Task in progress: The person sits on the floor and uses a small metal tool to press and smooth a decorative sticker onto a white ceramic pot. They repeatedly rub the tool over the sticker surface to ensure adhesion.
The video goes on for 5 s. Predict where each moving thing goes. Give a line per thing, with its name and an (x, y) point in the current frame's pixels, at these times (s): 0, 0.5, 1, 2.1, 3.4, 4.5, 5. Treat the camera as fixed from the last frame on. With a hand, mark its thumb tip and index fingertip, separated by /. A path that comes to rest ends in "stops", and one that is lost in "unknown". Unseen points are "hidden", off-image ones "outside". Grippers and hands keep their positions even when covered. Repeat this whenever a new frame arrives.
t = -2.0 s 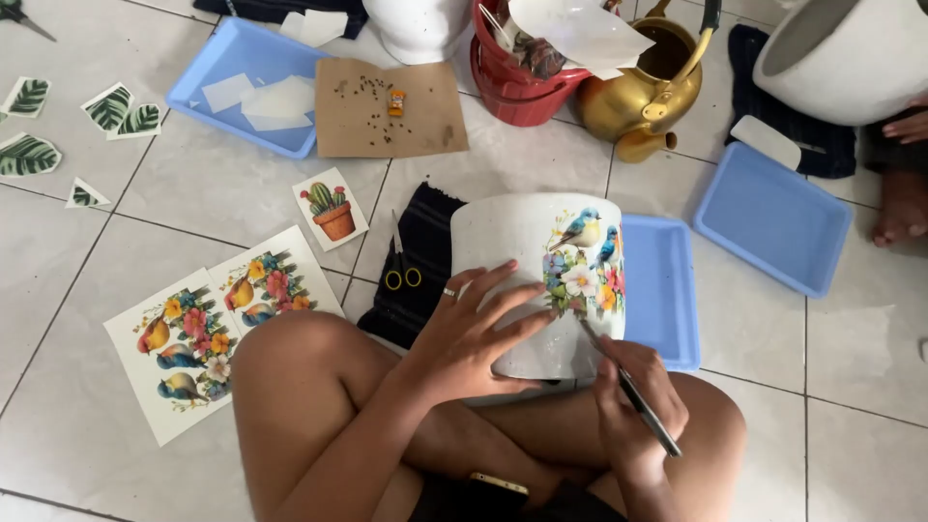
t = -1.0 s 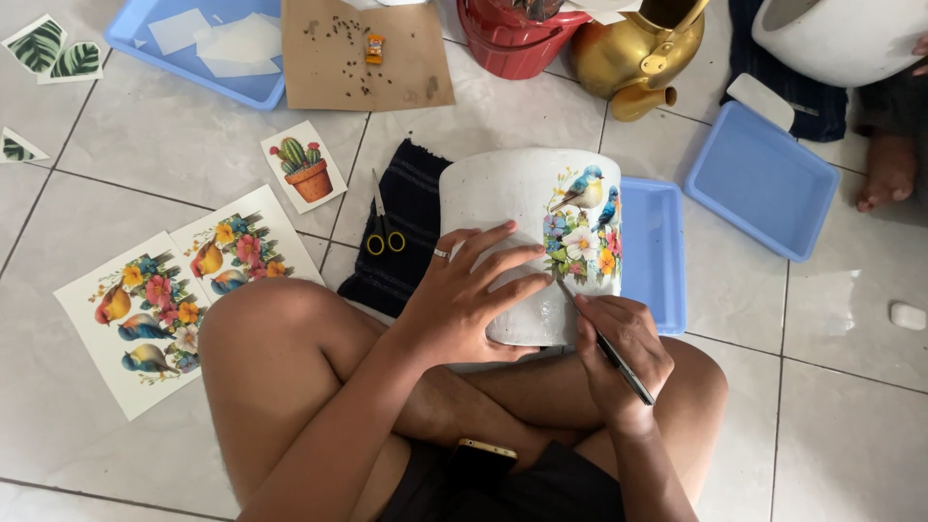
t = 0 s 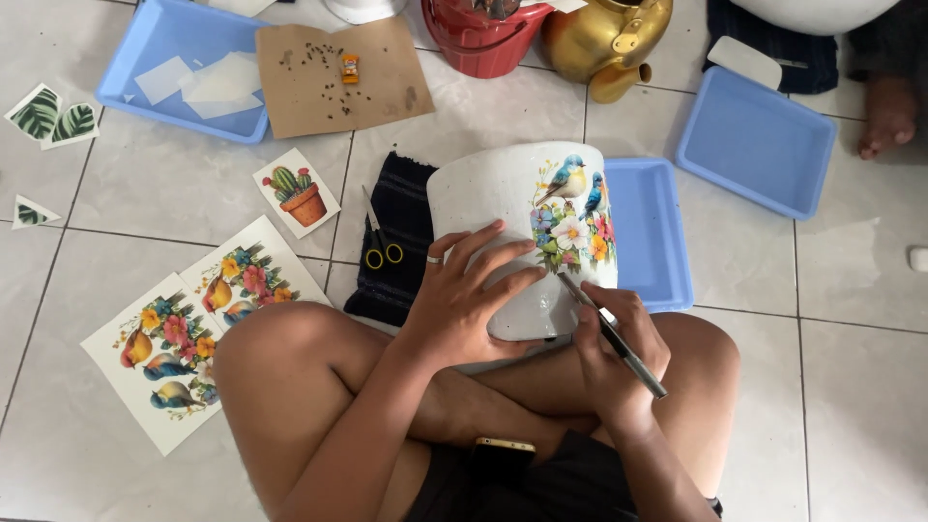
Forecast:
white ceramic pot with bird decal: (525, 236) (520, 236) (520, 236) (518, 234) (526, 250) (532, 258) (532, 258)
metal craft knife: (613, 336) (593, 337) (554, 341) (578, 360) (667, 354) (653, 337) (657, 348)
left hand: (542, 336)/(545, 274) (535, 335)/(538, 275) (531, 328)/(539, 272) (537, 335)/(536, 274) (567, 327)/(562, 332) outside outside
right hand: (586, 306)/(590, 297) (575, 308)/(573, 294) (542, 306)/(550, 300) (560, 325)/(568, 317) (660, 326)/(655, 314) (651, 321)/(640, 311) (649, 327)/(641, 317)

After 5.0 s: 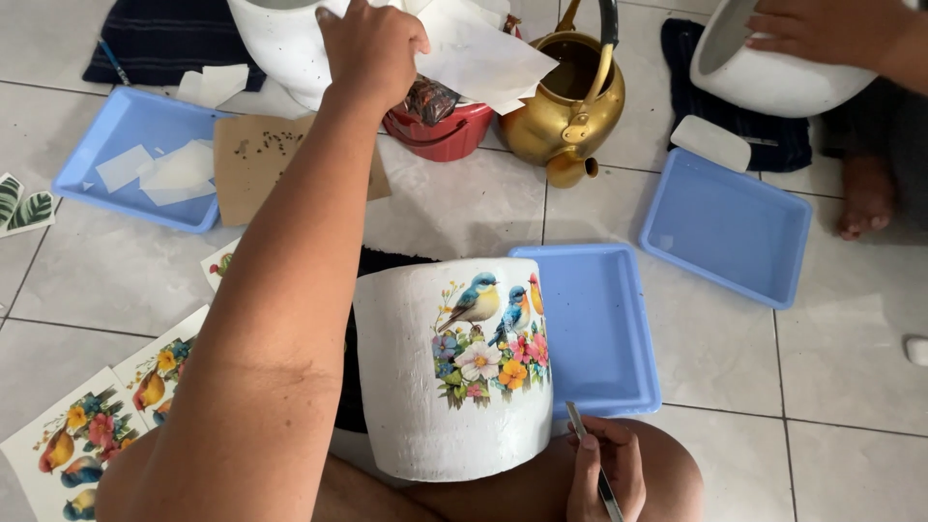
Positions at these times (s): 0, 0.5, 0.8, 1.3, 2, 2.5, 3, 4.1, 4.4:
white ceramic pot with bird decal: (454, 368) (454, 368) (439, 375) (411, 385) (411, 369) (416, 367) (421, 361) stops
metal craft knife: (597, 467) (598, 474) (626, 500) outside (515, 488) (494, 487) (491, 479) (464, 490) (485, 478)
left hand: (389, 58)/(426, 58) (486, 232)/(477, 194) (465, 277)/(442, 314) (382, 306)/(418, 277) (416, 303)/(426, 237) (426, 320)/(433, 239) (451, 391)/(437, 272) (437, 395)/(425, 272) (442, 396)/(429, 274)
right hand: (590, 440)/(582, 426) (582, 438)/(584, 427) (591, 464)/(585, 460) outside/(766, 505) (490, 451)/(494, 435) (472, 446)/(476, 438) (468, 446)/(470, 434) (442, 443)/(440, 456) (457, 450)/(457, 449)

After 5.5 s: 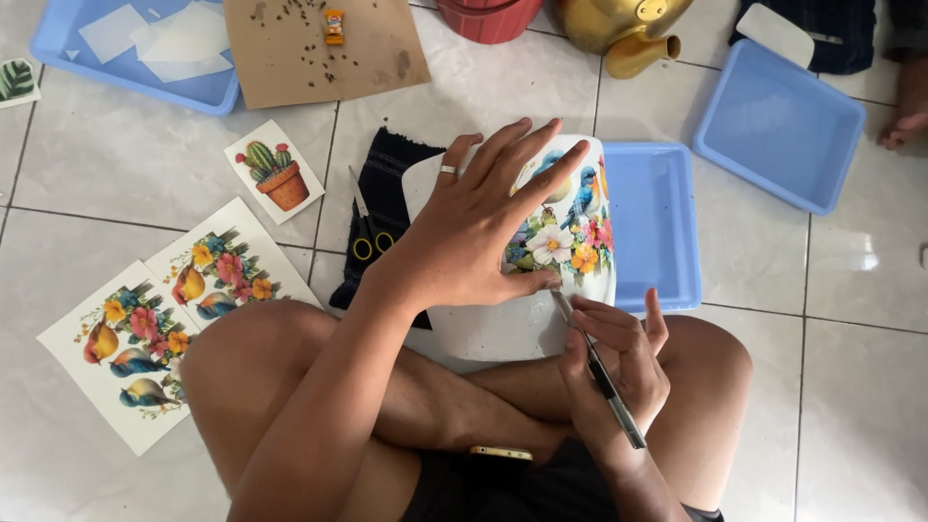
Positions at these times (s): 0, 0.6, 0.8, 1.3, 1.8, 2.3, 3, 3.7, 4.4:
metal craft knife: (599, 370) (599, 371) (598, 372) (580, 389) (597, 385) (626, 366) (600, 366) (571, 388) (634, 334)
right hand: (574, 327)/(575, 328) (577, 327)/(577, 331) (575, 327)/(575, 331) (569, 338)/(569, 345) (580, 335)/(583, 342) (602, 330)/(607, 319) (574, 330)/(580, 325) (558, 339)/(564, 343) (594, 321)/(595, 307)

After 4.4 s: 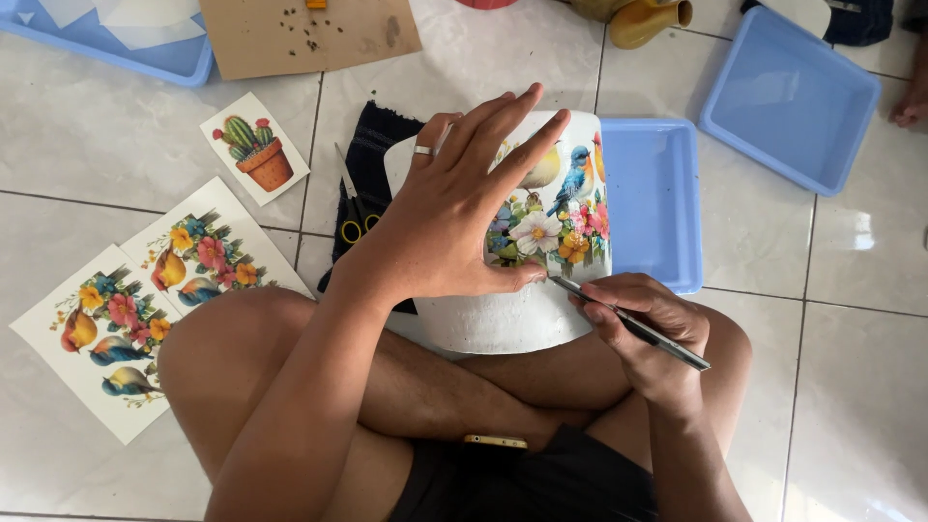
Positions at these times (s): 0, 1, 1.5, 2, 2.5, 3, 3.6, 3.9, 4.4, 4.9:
white ceramic pot with bird decal: (502, 233) (504, 234) (501, 235) (508, 241) (517, 252) (525, 248) stops
metal craft knife: (631, 323) (635, 341) (632, 332) (689, 366) (687, 354) (692, 346) (692, 320) (683, 315) (683, 319) (687, 352)
left hand: (542, 276)/(562, 121) (543, 278)/(563, 121) (548, 280)/(558, 124) (557, 314)/(555, 304) (554, 375)/(571, 362) (603, 422)/(593, 408) outside outside outside (495, 204)/(488, 196)
right hand: (589, 310)/(590, 295) (592, 317)/(597, 316) (588, 314)/(593, 308) (662, 335)/(656, 331) (661, 326)/(651, 316) (669, 317)/(657, 309) (673, 289)/(655, 293) (665, 288)/(645, 288) (669, 287)/(648, 285) (659, 314)/(658, 306)

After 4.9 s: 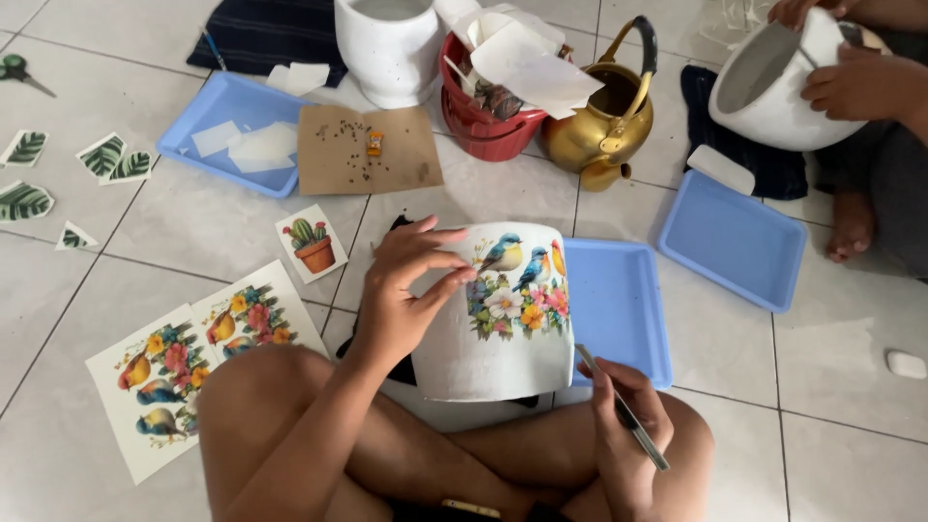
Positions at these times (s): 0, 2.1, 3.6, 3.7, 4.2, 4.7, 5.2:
metal craft knife: (622, 407) (662, 360) (559, 379) (558, 380) (548, 383) (534, 391) (543, 391)
left hand: (469, 271)/(465, 266) (497, 51)/(502, 57) (506, 303)/(504, 237) stops
right hand: (599, 374)/(599, 369) (651, 328)/(639, 329) (534, 355)/(536, 345) (531, 355)/(535, 345) (526, 355)/(529, 346) (520, 358)/(517, 357) (522, 364)/(522, 363)

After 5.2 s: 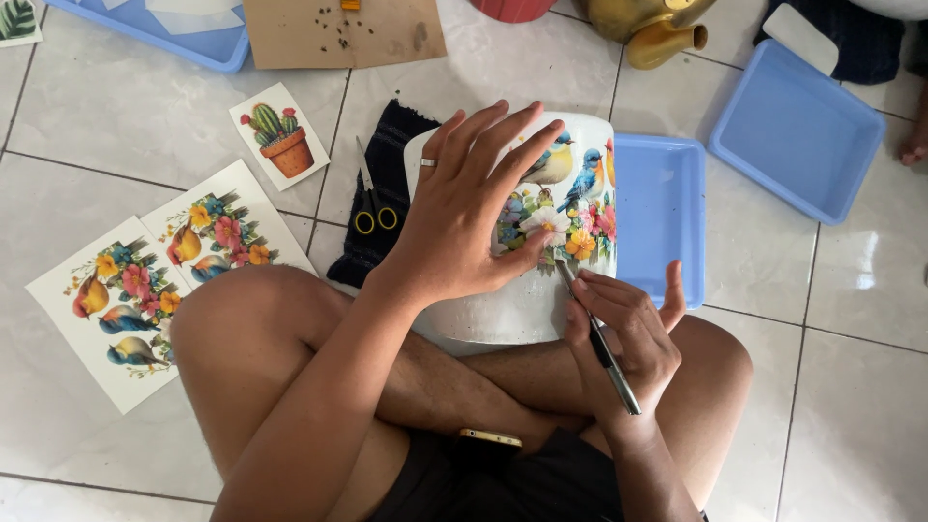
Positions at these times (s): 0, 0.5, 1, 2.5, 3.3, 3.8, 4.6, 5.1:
metal craft knife: (599, 336) (620, 326) (606, 340) (585, 357) (659, 272) (652, 247) (651, 235) (653, 244)
right hand: (570, 301)/(573, 301) (581, 302)/(587, 300) (576, 308)/(583, 306) (567, 316)/(573, 320) (606, 260)/(609, 261) (598, 245)/(610, 247) (596, 240)/(607, 239) (598, 251)/(606, 243)

